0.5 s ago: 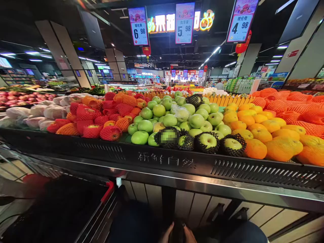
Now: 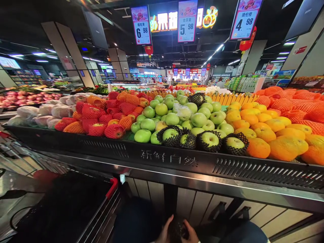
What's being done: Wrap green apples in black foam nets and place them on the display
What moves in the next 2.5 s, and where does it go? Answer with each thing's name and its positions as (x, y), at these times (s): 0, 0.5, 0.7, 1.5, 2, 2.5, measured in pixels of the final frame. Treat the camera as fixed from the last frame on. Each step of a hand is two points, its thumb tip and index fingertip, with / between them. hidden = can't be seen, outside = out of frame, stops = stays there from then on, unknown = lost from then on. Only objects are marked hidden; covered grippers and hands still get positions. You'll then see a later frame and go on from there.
green apple in black foam net: (178, 229) (180, 232) (182, 232) (181, 229) (183, 225) (181, 227)
left hand: (174, 214)/(181, 226) (181, 223)/(178, 224) (181, 225)/(175, 229) (174, 217)/(173, 221) (177, 221)/(172, 219) (180, 227)/(175, 226)
right hand: (177, 237)/(177, 222) (182, 242)/(180, 221) (184, 242)/(182, 222) (183, 239)/(184, 221) (184, 235)/(183, 220) (182, 234)/(183, 222)

